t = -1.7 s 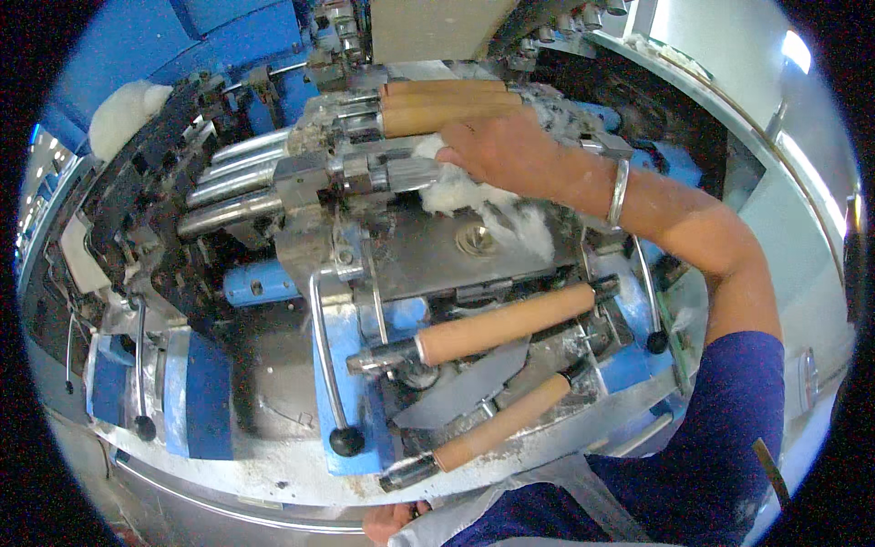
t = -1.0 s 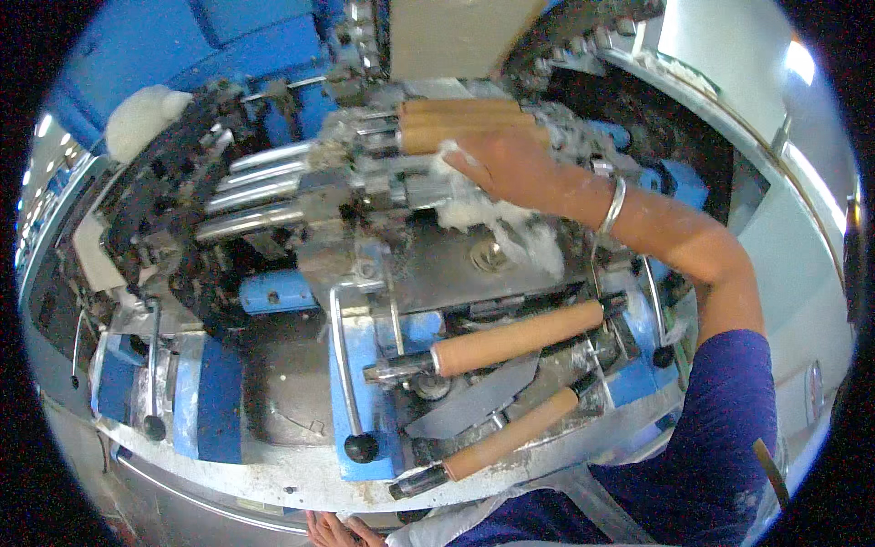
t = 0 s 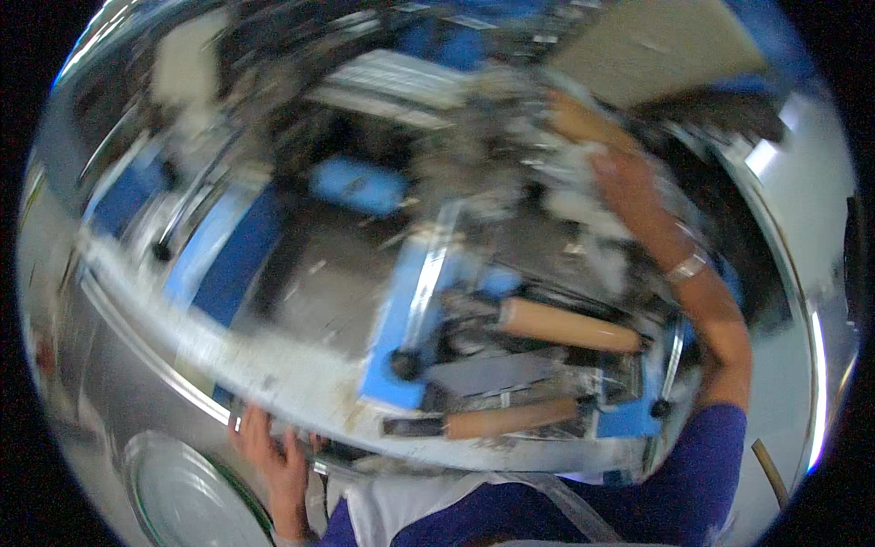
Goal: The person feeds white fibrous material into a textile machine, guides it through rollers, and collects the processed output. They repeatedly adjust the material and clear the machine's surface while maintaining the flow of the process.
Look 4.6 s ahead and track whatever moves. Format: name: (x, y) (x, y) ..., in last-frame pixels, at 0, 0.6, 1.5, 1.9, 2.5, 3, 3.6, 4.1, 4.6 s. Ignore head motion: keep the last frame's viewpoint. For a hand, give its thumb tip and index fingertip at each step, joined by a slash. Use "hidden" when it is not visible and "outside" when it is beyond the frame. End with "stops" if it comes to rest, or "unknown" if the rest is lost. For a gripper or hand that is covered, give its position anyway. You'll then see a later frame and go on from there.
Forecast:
large white cotton wad: (581, 194) (674, 133) (565, 532) (499, 515) (464, 490) hidden hidden hidden hidden
small white cotton tuft: hidden hidden hidden (563, 149) (576, 222) (581, 271) (594, 423) stops
left hand: (292, 429)/(257, 402) (298, 442)/(248, 401) (592, 231)/(614, 239) (582, 162)/(606, 161) (589, 194)/(578, 189) (611, 261)/(606, 262) (633, 345)/(637, 319) (579, 204)/(581, 213) (563, 184)/(572, 188)
right hand: (601, 168)/(593, 153) (743, 152)/(743, 121) (590, 507)/(587, 494) (529, 511)/(518, 513) (465, 510)/(469, 496) (473, 514)/(472, 498) (474, 509)/(466, 494) (525, 508)/(515, 491) (495, 517)/(488, 501)

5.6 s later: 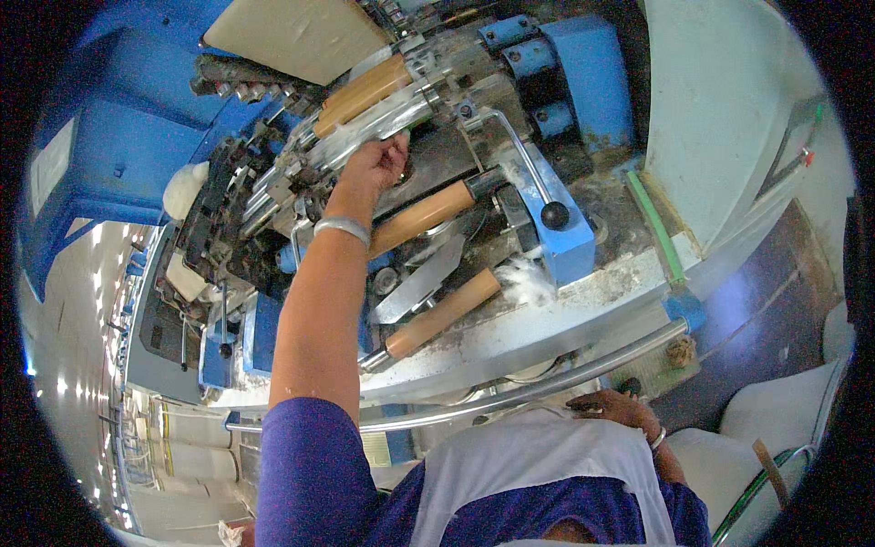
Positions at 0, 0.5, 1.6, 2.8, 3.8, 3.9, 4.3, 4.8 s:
wispy white cotton tuft: hidden hidden hidden (424, 41) (469, 67) (465, 91) (479, 193) (479, 193)
left hand: (390, 137)/(400, 133) (402, 132)/(407, 137) (302, 334)/(300, 319) (379, 414)/(376, 412) (348, 417)/(320, 416) (354, 412)/(320, 411) (365, 414)/(330, 409) (367, 420)/(330, 410)
right hand: (578, 419)/(571, 407) (573, 419)/(570, 408) (596, 398)/(570, 371) (431, 42)/(429, 41) (414, 92)/(433, 94) (387, 79)/(432, 98) (425, 89)/(400, 58) (380, 117)/(365, 109)

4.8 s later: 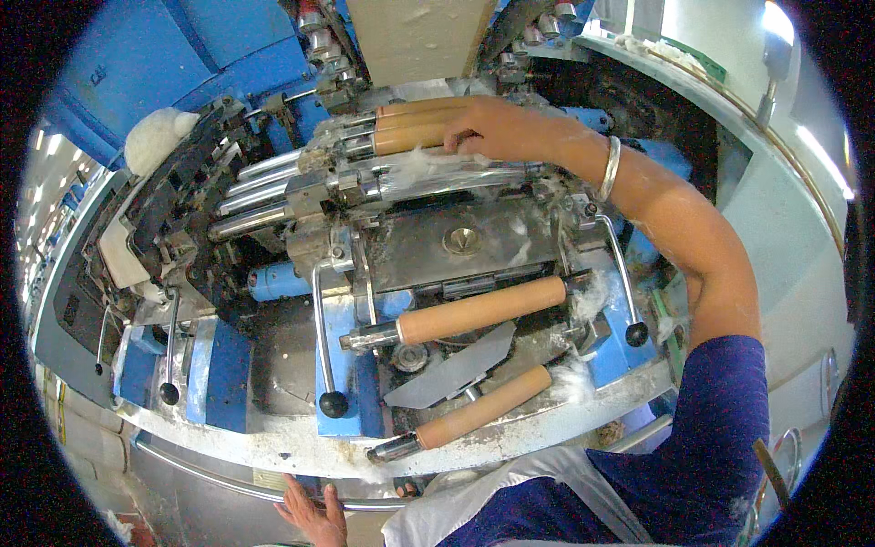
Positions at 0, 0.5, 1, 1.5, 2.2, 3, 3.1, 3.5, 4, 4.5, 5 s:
white cotton sliver piece: (424, 164) (436, 159) (437, 136) (449, 115) (462, 219) (463, 234) (442, 238) (412, 102) hidden hidden hidden
left hand: (333, 489)/(287, 473) (332, 492)/(284, 475) (333, 492)/(285, 475) (333, 491)/(284, 474) (246, 406)/(192, 342) (442, 218)/(509, 217) (434, 228)/(476, 230) (408, 80)/(416, 92) (490, 275)/(498, 231) (397, 491)/(401, 436) (278, 489)/(284, 486)
right hand: (459, 160)/(442, 141) (426, 144)/(432, 142) (417, 111)/(420, 110) (420, 67)/(423, 69) (513, 125)/(497, 100) (523, 141)/(511, 124) (520, 140)/(507, 123) (514, 130)/(499, 112) (526, 140)/(509, 120) (368, 169)/(353, 169) (393, 161)/(389, 150)

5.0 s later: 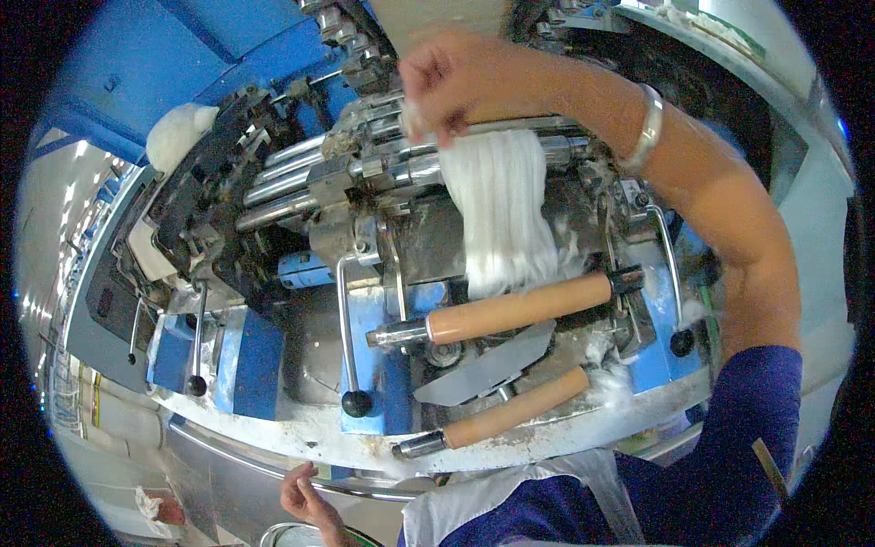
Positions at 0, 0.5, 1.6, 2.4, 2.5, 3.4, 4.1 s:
left hand: (303, 474)/(310, 472) (332, 465)/(334, 460) (328, 466)/(331, 467) stops
right hand: (421, 143)/(417, 131) (423, 217)/(408, 207) (458, 236)/(455, 223) (442, 234)/(441, 223) (443, 234)/(442, 224) (409, 161)/(416, 151) (402, 168)/(406, 157)

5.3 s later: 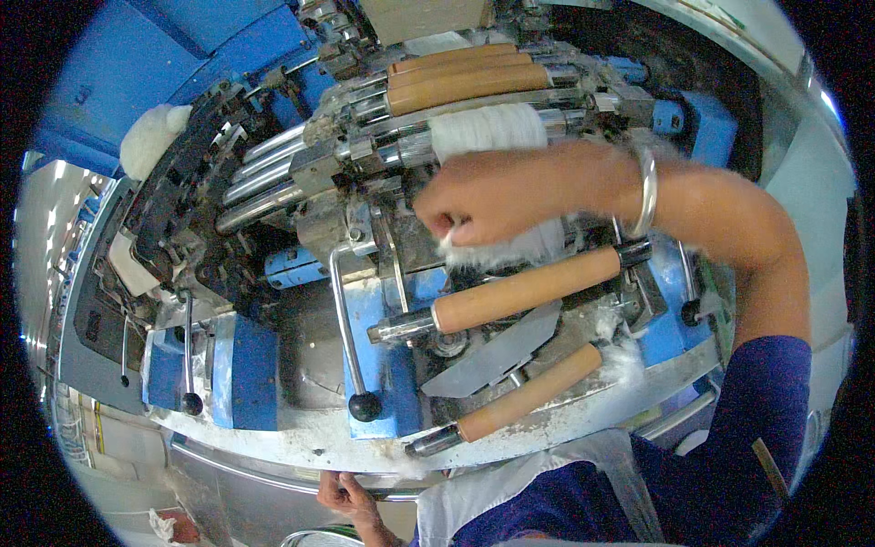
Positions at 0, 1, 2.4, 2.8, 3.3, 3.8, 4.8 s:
tan roller with steel ends: (526, 289) (526, 289) (521, 292) (493, 272) (453, 85) (480, 106) (480, 106)
right hand: (443, 228)/(444, 220) (719, 374)/(705, 351) (580, 332)/(562, 285) (536, 292)/(492, 241) (473, 110)/(427, 66) (547, 84)/(528, 57) (388, 134)/(370, 124)

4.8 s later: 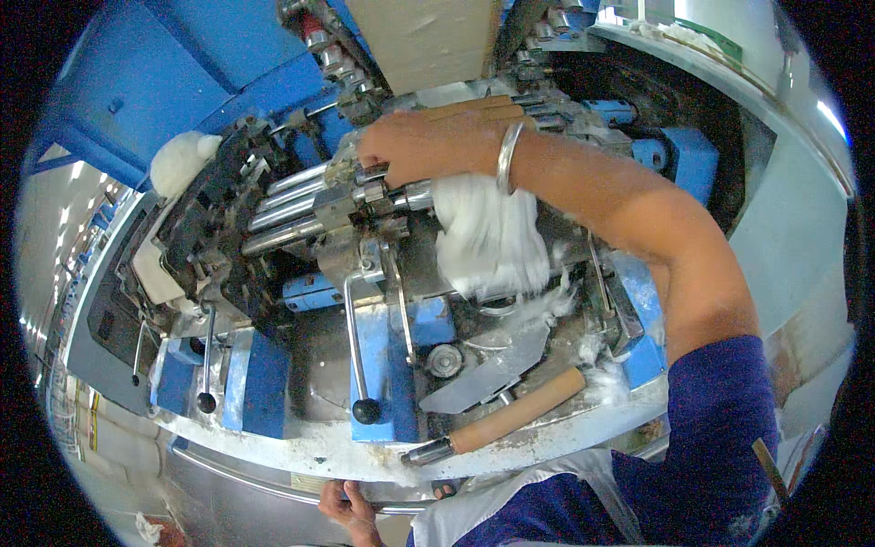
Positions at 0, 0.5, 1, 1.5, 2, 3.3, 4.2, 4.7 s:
tan roller with steel ends: (517, 412) (517, 412) (517, 412) (517, 412) (504, 417) (491, 190) stops
right hand: (398, 180)/(382, 169) (398, 225)/(398, 217) (430, 114)/(429, 101) (572, 160)/(558, 152) (535, 423)/(512, 400) (503, 138)/(494, 106) (563, 173)/(547, 133) (546, 127)/(539, 105)

